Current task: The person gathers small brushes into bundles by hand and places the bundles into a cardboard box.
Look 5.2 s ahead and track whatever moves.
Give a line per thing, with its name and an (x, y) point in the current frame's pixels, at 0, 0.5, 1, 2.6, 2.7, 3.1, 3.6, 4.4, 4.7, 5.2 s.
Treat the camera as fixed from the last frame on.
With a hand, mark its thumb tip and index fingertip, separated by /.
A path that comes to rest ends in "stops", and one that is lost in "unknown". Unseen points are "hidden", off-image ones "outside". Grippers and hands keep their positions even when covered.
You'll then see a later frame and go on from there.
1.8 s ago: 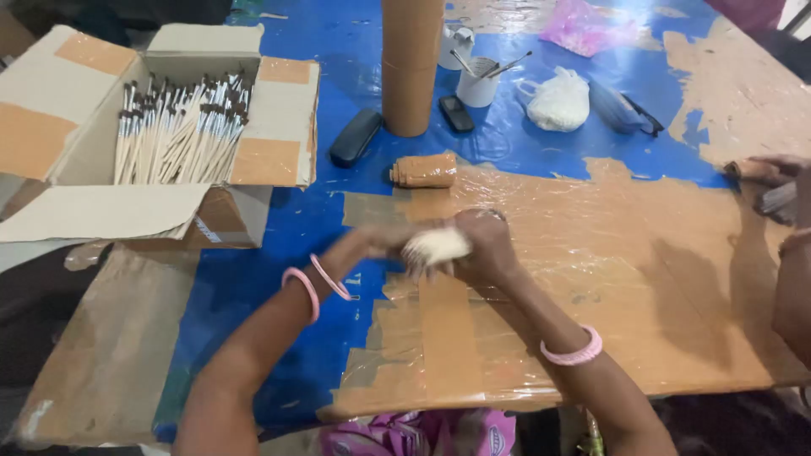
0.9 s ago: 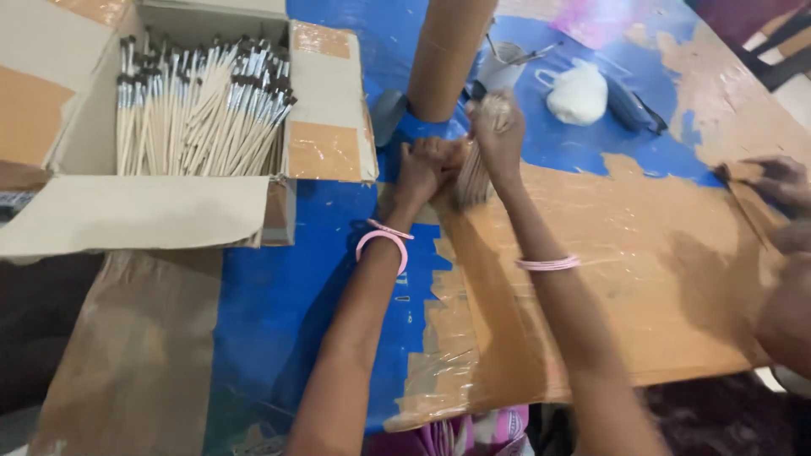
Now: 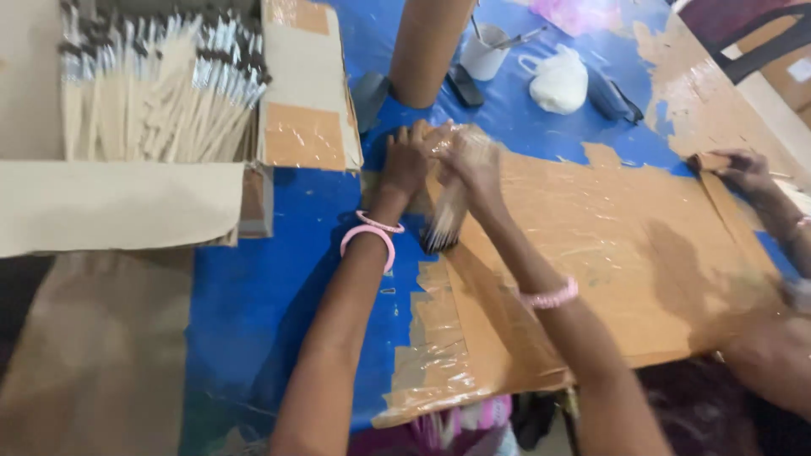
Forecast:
bundle of small wooden brushes: (457, 193) (568, 422) (473, 190) (500, 332) (537, 263) (509, 362) (552, 331) (453, 174) (482, 246) (530, 296)
left hand: (433, 153)/(446, 124) (432, 156)/(448, 119) (430, 147)/(445, 108) (428, 157)/(441, 117) (428, 158)/(440, 118) (427, 156)/(442, 115) (420, 154)/(433, 115) (427, 151)/(434, 117) (430, 153)/(437, 116) (426, 151)/(434, 110)
right hand: (453, 157)/(460, 149) (558, 385)/(544, 370) (468, 161)/(476, 152) (498, 305)/(496, 296) (531, 238)/(526, 232) (506, 375)/(490, 363) (535, 321)/(548, 314) (448, 137)/(457, 125) (480, 225)/(482, 219) (524, 270)/(537, 261)

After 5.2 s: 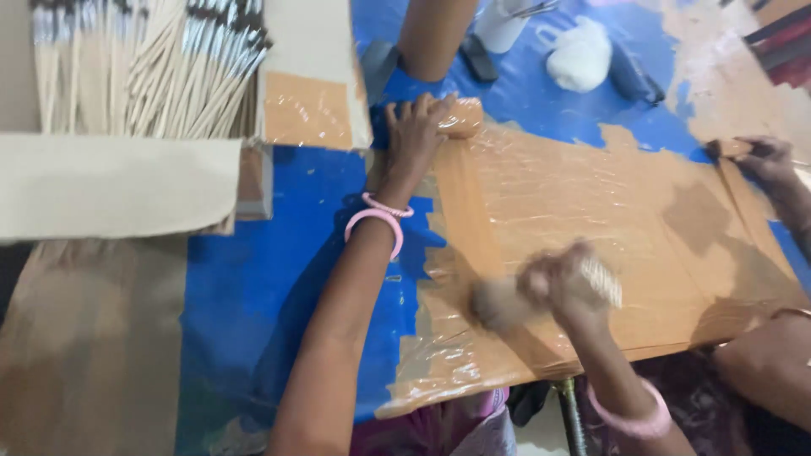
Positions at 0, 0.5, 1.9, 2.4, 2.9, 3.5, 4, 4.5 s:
bundle of small wooden brushes: (547, 291) (484, 231) (566, 381) (567, 200) (579, 207) stops
bundle of small wooden brushes: hidden hidden hidden hidden hidden hidden (204, 30) (169, 8)
small roll of brown tape: (449, 119) (456, 116) (451, 121) (455, 123) (467, 142) stops
left hand: (445, 135)/(456, 91) (453, 138)/(461, 99) (447, 132)/(460, 89) (448, 143)/(461, 99) (524, 86)/(527, 66) (265, 70)/outside (249, 42)/outside (211, 8)/outside
right hand: (542, 264)/(556, 255) (492, 212)/(489, 198) (583, 391)/(593, 380) (514, 192)/(532, 160) (516, 198)/(519, 163) (523, 201)/(520, 187) (525, 205)/(523, 192) (531, 206)/(529, 194)

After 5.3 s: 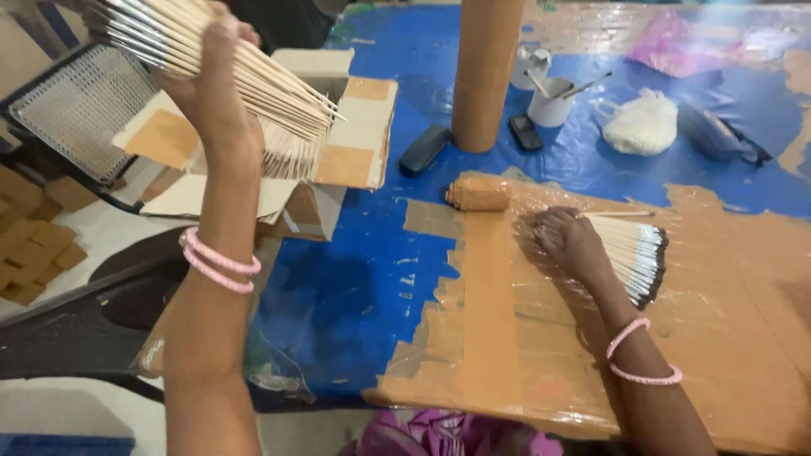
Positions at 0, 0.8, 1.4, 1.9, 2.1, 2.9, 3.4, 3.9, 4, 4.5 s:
bundle of small wooden brushes: (215, 66) (470, 283) (554, 252) (552, 252) (549, 249) (503, 192) (503, 336) (502, 242) (477, 211) (503, 420)
small roll of brown tape: (479, 194) (479, 194) (479, 194) (479, 194) (482, 186) (483, 170) (486, 177) stops
left hand: (243, 45)/(174, 31) (480, 270)/(488, 284) (545, 291)/(550, 277) (546, 285)/(550, 256) (504, 199)/(507, 179) (481, 191)/(483, 155) (480, 190)/(488, 157) (479, 194)/(484, 159) (479, 192)/(484, 167) (474, 192)/(479, 158)
right hand: (537, 236)/(537, 223) (489, 271)/(490, 250) (541, 226)/(554, 222) (532, 224)/(546, 225) (526, 232)/(535, 229) (490, 170)/(499, 166) (511, 296)/(507, 315) (498, 224)/(507, 223) (470, 175)/(482, 175) (484, 347)/(490, 329)

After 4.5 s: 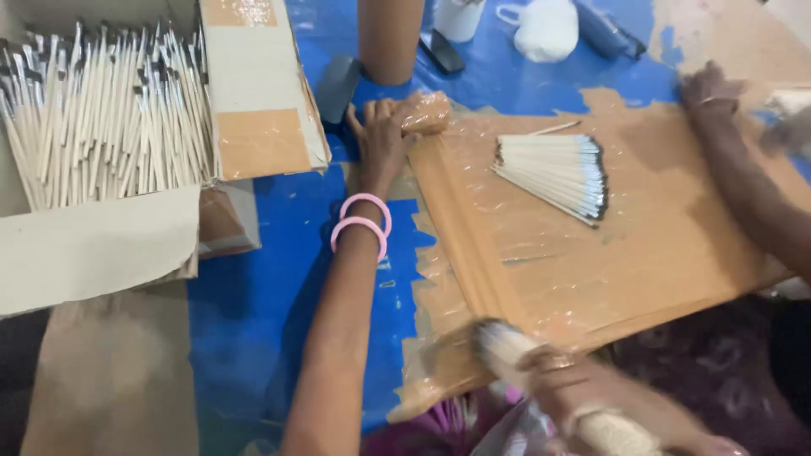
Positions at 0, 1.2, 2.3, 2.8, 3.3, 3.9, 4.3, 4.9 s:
bundle of small wooden brushes: (564, 390) (637, 311) (596, 376) (447, 158) (566, 390) (522, 179) (583, 295) (533, 259)
right hand: (515, 320)/(510, 297) (568, 300)/(577, 290) (579, 357)/(570, 337) (428, 114)/(443, 108) (554, 358)/(555, 357) (501, 190)/(515, 181) (554, 282)/(568, 281) (527, 250)/(533, 241)

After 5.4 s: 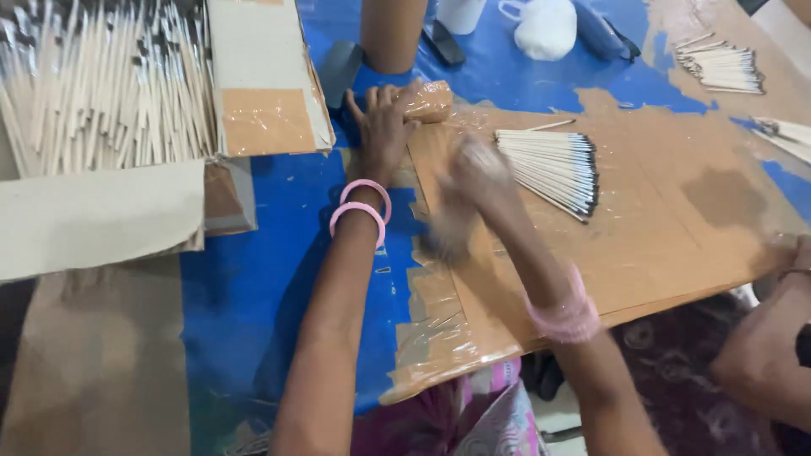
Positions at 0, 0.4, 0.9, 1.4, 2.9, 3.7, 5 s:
bundle of small wooden brushes: (464, 203) (572, 333) (434, 128) (607, 339) (598, 307) (438, 126) (505, 310)
small roll of brown tape: (419, 103) (421, 110) (406, 108) (416, 100) (410, 115) (399, 113) (413, 112)
left hand: (420, 124)/(419, 87) (419, 121)/(419, 80) (414, 117)/(411, 92) (410, 121)/(411, 79) (408, 129)/(408, 84) (405, 128)/(402, 97) (409, 130)/(412, 88)
right hand: (452, 189)/(456, 179) (582, 330)/(599, 337) (425, 101)/(435, 97) (572, 342)/(578, 336) (539, 298)/(541, 283) (423, 93)/(433, 86) (494, 286)/(495, 280)

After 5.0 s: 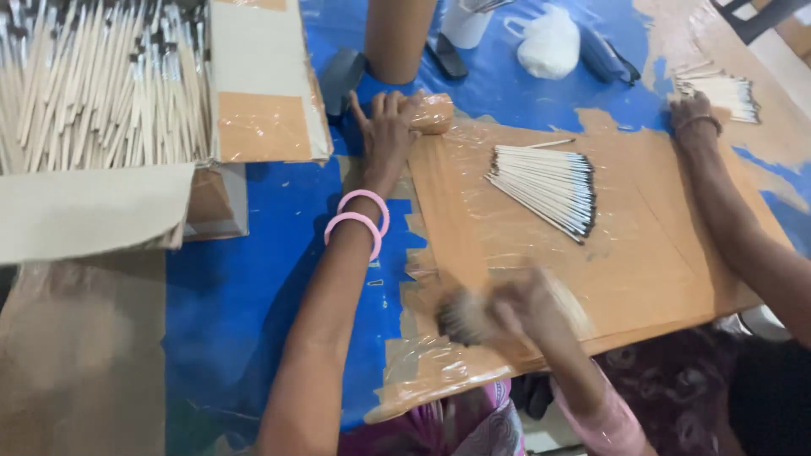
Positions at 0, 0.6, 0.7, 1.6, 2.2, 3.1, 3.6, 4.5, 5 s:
bundle of small wooden brushes: (546, 186) (546, 186) (546, 186) (546, 186) (546, 186) (546, 186) (546, 186) (546, 186) (567, 180)
bundle of small wooden brushes: (509, 313) (431, 150) (367, 178) (304, 225) stops
small roll of brown tape: (421, 114) (413, 110) (417, 116) (466, 161) (494, 268) (437, 111) (453, 102) (448, 116) (451, 118)
left hand: (416, 132)/(420, 90) (416, 128)/(414, 86) (426, 130)/(417, 88) (464, 176)/(449, 144) (502, 289)/(491, 234) (444, 140)/(453, 100) (454, 129)/(469, 83) (452, 136)/(465, 92) (453, 137)/(465, 92)
right hand: (499, 290)/(500, 283) (410, 131)/(415, 121) (347, 167)/(342, 141) (498, 165)/(503, 154) (517, 290)/(524, 267) (425, 357)/(422, 340) (456, 402)/(446, 385) (537, 221)/(537, 165) (528, 164)/(540, 146)

